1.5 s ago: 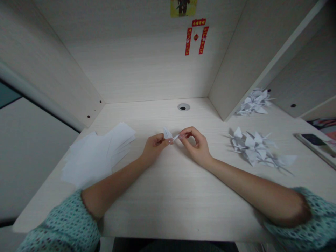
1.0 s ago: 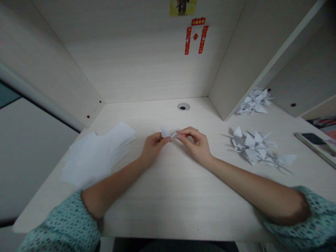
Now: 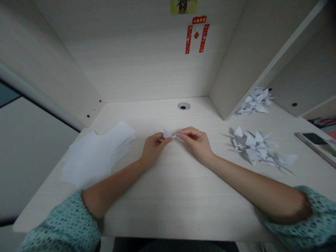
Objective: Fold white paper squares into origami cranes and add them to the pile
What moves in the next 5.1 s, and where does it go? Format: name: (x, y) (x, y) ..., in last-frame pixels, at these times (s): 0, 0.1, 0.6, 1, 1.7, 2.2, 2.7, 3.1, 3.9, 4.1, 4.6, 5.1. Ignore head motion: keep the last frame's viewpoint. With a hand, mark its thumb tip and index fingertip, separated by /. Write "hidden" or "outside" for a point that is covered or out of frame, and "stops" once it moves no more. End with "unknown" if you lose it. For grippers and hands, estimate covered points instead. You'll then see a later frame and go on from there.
white origami crane: (169, 135) (169, 135) (170, 135) (169, 134) (169, 134) (170, 135) (172, 133) (173, 134) (171, 141) (172, 141) (172, 141) (172, 138)
left hand: (172, 138)/(170, 143) (172, 138)/(170, 143) (173, 139)/(171, 142) (172, 138)/(169, 143) (172, 139)/(170, 144) (174, 140)/(171, 144) (171, 136)/(171, 137) (171, 137)/(171, 140) (169, 135)/(170, 136) (170, 136)/(172, 138) (171, 137)/(173, 137) (168, 135)/(169, 137)
right hand: (178, 135)/(178, 135) (178, 135)/(179, 135) (179, 134)/(179, 135) (181, 132)/(179, 134) (178, 133)/(178, 137) (178, 134)/(177, 136) (180, 133)/(179, 135) (174, 139)/(174, 135) (170, 146)/(172, 142) (171, 144)/(171, 144) stops

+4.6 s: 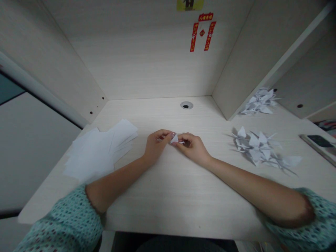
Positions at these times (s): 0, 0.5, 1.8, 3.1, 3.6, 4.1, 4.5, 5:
white origami crane: (175, 139) (174, 137) (177, 135) (177, 135) (178, 134) stops
right hand: (174, 142)/(174, 143) (174, 141)/(175, 141) (174, 141)/(175, 141) (175, 139)/(175, 139) stops

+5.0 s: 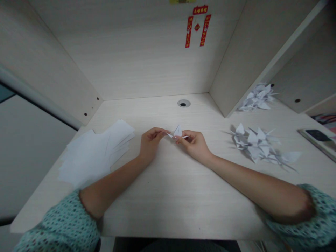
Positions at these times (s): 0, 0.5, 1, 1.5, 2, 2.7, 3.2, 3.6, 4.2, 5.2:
white origami crane: (177, 132) (178, 131) (177, 132) (175, 132) (173, 136) (175, 133) (173, 133) (175, 135) stops
left hand: (166, 132)/(168, 133) (169, 133)/(169, 128) (173, 137)/(172, 140) (170, 133)/(170, 138) (169, 133)/(171, 134) (172, 134)/(165, 135) (173, 135)/(171, 137) (171, 135)/(172, 140) (173, 136)/(170, 145) (171, 135)/(170, 144)
right hand: (174, 137)/(175, 142) (174, 136)/(176, 141) (173, 138)/(173, 140) (179, 131)/(173, 135) (176, 136)/(174, 136) (180, 133)/(177, 132) (178, 133)/(176, 133) (178, 133)/(179, 137) (175, 136)/(176, 141) (177, 136)/(177, 144)

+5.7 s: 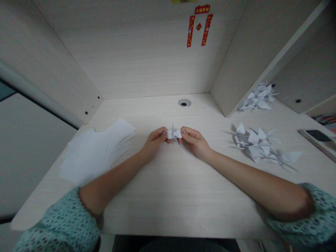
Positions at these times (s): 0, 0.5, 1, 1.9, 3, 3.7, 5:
white origami crane: (174, 134) (174, 133) (173, 139) (180, 137) (178, 147) (177, 141) (173, 133)
left hand: (169, 132)/(168, 141) (168, 131)/(167, 141) (171, 133)/(169, 143) (178, 141)/(177, 143) (177, 139)/(174, 138) (175, 137)/(172, 137) (170, 132)/(166, 132)
right hand: (181, 132)/(181, 141) (181, 132)/(181, 140) (176, 136)/(178, 143) (183, 131)/(182, 139) (177, 138)/(179, 146) (179, 134)/(174, 132) (173, 142)/(173, 144)

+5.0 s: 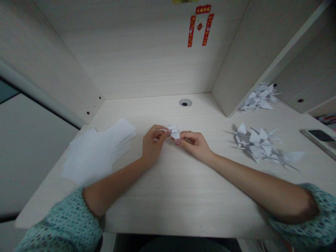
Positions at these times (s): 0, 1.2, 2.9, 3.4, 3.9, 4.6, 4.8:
white origami crane: (174, 133) (169, 131) (274, 174) hidden hidden (279, 167) (279, 167)
left hand: (171, 132)/(167, 132) (166, 128)/(165, 129) (167, 128)/(173, 132) (168, 129)/(173, 132) (169, 130)/(174, 134) (131, 138)/(125, 128) (131, 140)/(126, 131)
right hand: (175, 142)/(175, 144) (179, 137)/(176, 141) (306, 183)/(293, 177) unknown

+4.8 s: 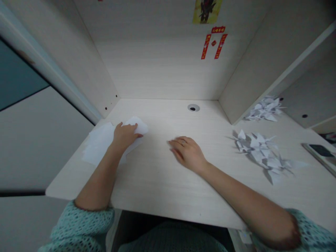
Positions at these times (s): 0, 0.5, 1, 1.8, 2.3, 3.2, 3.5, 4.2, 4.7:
white paper square: (135, 128) (145, 132) (172, 114) (183, 135) (182, 134) (177, 127) (180, 130) (179, 127) (176, 126)
white paper square: hidden hidden (156, 138) (137, 130) stops
left hand: (142, 136)/(137, 127) (150, 135)/(151, 136) (157, 119)/(162, 116) (142, 143)/(146, 132) (149, 137)/(147, 125) (170, 126)/(157, 113) (172, 128)/(170, 119) (171, 133)/(163, 117) (172, 132)/(172, 130)
right hand: (173, 150)/(168, 143) (173, 149)/(169, 141) (193, 132)/(188, 123) (189, 132)/(196, 121) (189, 132)/(196, 120) (183, 135)/(187, 122) (178, 142)/(181, 124) (192, 131)/(188, 129) (182, 137)/(182, 131)

